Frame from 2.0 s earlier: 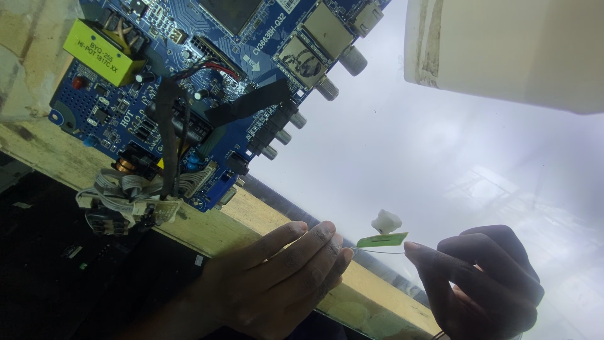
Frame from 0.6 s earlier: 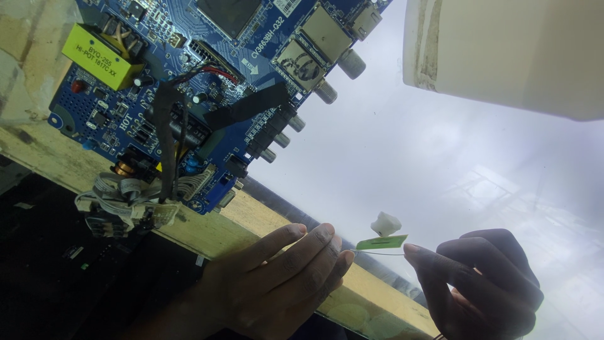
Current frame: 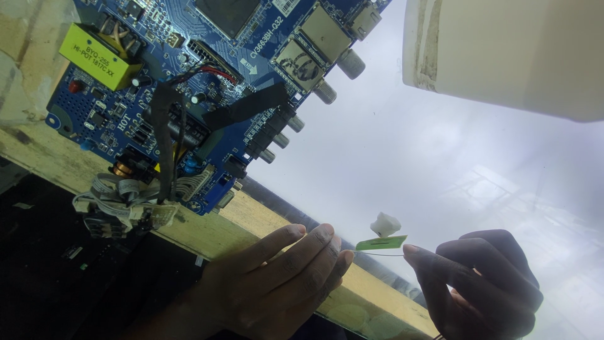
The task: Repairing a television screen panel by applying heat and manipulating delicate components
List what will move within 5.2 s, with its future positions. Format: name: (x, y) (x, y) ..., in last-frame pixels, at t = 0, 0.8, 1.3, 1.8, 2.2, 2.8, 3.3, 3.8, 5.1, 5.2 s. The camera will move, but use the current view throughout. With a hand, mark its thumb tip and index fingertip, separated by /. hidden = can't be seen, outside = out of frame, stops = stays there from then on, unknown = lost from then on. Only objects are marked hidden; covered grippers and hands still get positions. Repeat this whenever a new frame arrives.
left hand: (348, 270)/(347, 255) (350, 272)/(349, 254) (350, 269)/(348, 254) (350, 272)/(350, 254) (348, 273)/(351, 253) (350, 275)/(351, 254) (350, 273)/(352, 254) (350, 274)/(350, 253) (347, 272)/(361, 255) (350, 271)/(360, 254)

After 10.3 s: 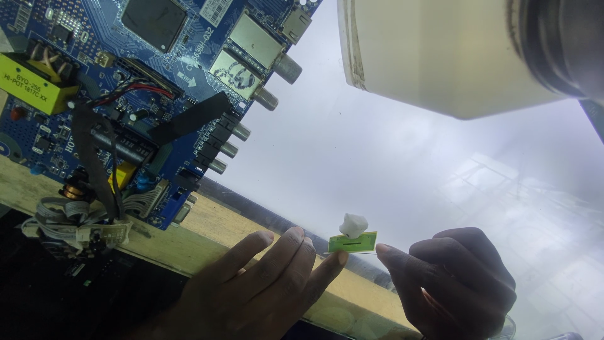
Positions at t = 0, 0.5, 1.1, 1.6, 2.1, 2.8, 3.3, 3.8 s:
left hand: (318, 275)/(338, 258) (337, 250)/(322, 234) (335, 248)/(329, 234) (338, 244)/(328, 238) (340, 243)/(327, 234) (336, 230)/(325, 241) stops

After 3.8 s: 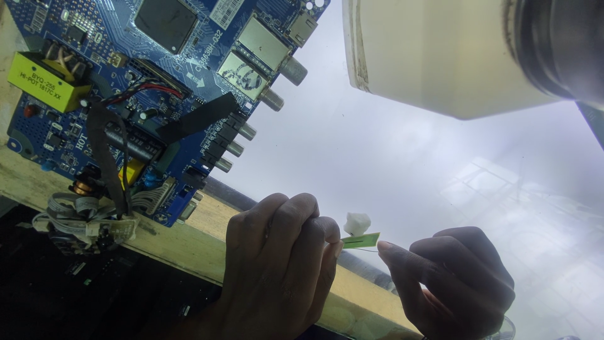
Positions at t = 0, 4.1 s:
left hand: (332, 227)/(323, 236) (320, 270)/(346, 255)

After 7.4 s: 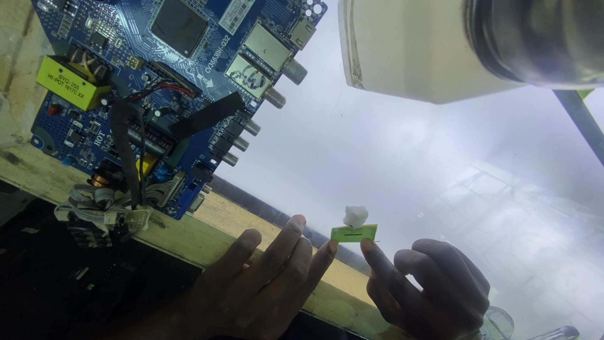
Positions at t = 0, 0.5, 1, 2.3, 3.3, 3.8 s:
green flexible chip film: (354, 233) (354, 233) (354, 233) (354, 233) (360, 253) (383, 278)
right hand: (394, 256)/(369, 247) (394, 257)/(364, 244) (399, 256)/(374, 245) (401, 256)/(371, 242) (452, 301)/(441, 280) outside

